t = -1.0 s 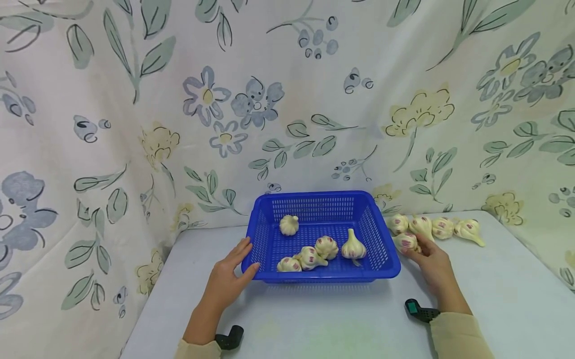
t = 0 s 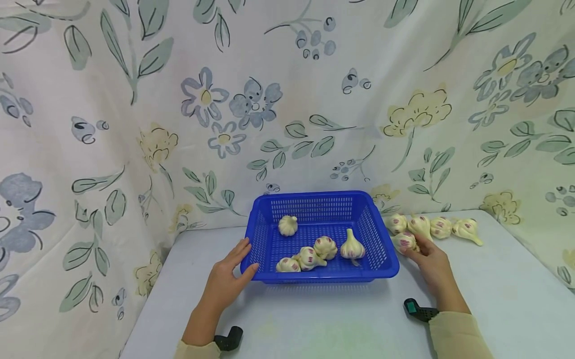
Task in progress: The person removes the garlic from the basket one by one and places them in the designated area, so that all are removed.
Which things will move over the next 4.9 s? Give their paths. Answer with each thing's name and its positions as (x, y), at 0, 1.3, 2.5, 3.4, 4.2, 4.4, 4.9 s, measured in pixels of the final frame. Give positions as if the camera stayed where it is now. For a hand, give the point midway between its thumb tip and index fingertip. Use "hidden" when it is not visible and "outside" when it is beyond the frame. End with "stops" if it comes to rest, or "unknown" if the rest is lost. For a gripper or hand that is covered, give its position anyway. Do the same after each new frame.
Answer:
right hand: (409, 239) (423, 224) (285, 182) (275, 219) (289, 230) (286, 227) (277, 218)

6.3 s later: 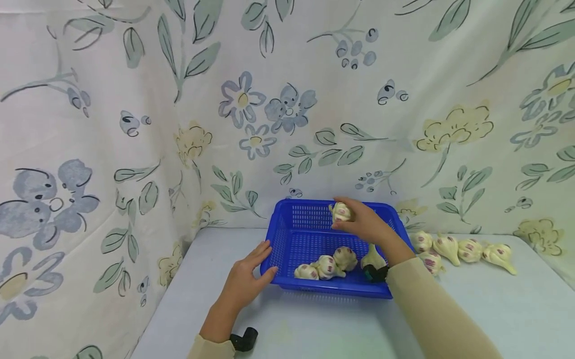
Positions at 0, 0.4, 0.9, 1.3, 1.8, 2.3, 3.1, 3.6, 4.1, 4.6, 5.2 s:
white garlic bulb: (341, 212) (378, 209) (430, 222) (456, 245) (467, 259) (460, 266) (454, 267) stops
right hand: (333, 212) (374, 205) (429, 215) (459, 237) (471, 257) (465, 263) (460, 265) (459, 265) (459, 265) (460, 264) (459, 241)

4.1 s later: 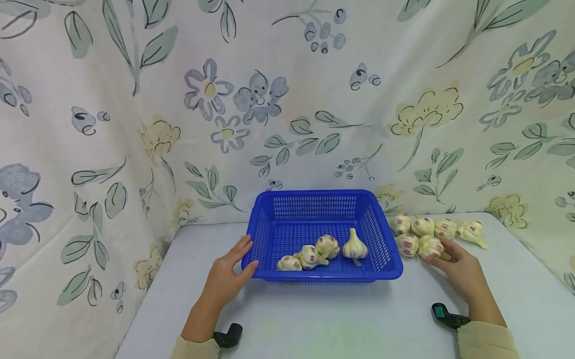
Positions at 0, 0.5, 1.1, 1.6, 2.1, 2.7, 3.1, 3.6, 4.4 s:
white garlic bulb: (355, 246) (355, 246) (355, 246) (355, 246) (355, 246) (349, 257) (347, 258) (342, 252) (342, 244)
right hand: (436, 246) (437, 245) (434, 224) (368, 232) (346, 241) (342, 258) (342, 261) (339, 255) (337, 243)

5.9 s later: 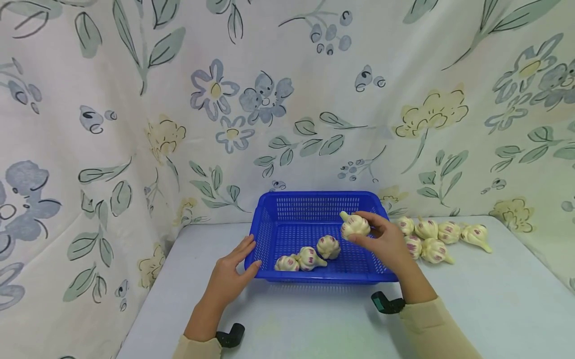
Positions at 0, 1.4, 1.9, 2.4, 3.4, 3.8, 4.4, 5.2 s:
white garlic bulb: (355, 227) (434, 226) (469, 239) (474, 249) (469, 256) (472, 256) (472, 256) (463, 251)
right hand: (352, 225) (437, 222) (472, 234) (479, 243) (476, 251) stops

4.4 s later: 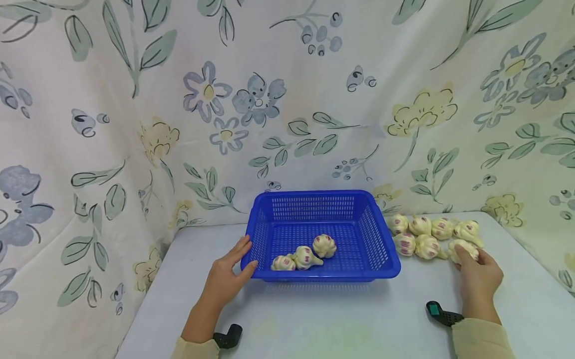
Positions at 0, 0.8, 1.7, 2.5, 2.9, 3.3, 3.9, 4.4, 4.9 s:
right hand: (471, 247) (468, 248) (468, 247) (451, 217) (371, 219) (331, 223) (320, 241) (320, 251) (321, 257)

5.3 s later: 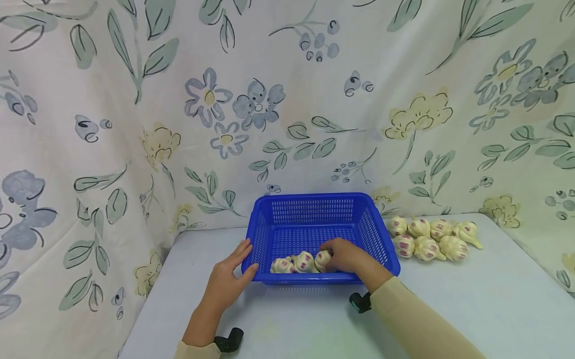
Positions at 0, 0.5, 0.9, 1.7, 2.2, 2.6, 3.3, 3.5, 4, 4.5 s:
white garlic bulb: (323, 259) (324, 259) (322, 255) (320, 235) (337, 225) (383, 220) (455, 224) (474, 230) (492, 250) (488, 256)
right hand: (321, 262) (321, 260) (319, 255) (317, 234) (336, 223) (386, 216) (459, 221) (476, 228) (494, 246) (491, 251)

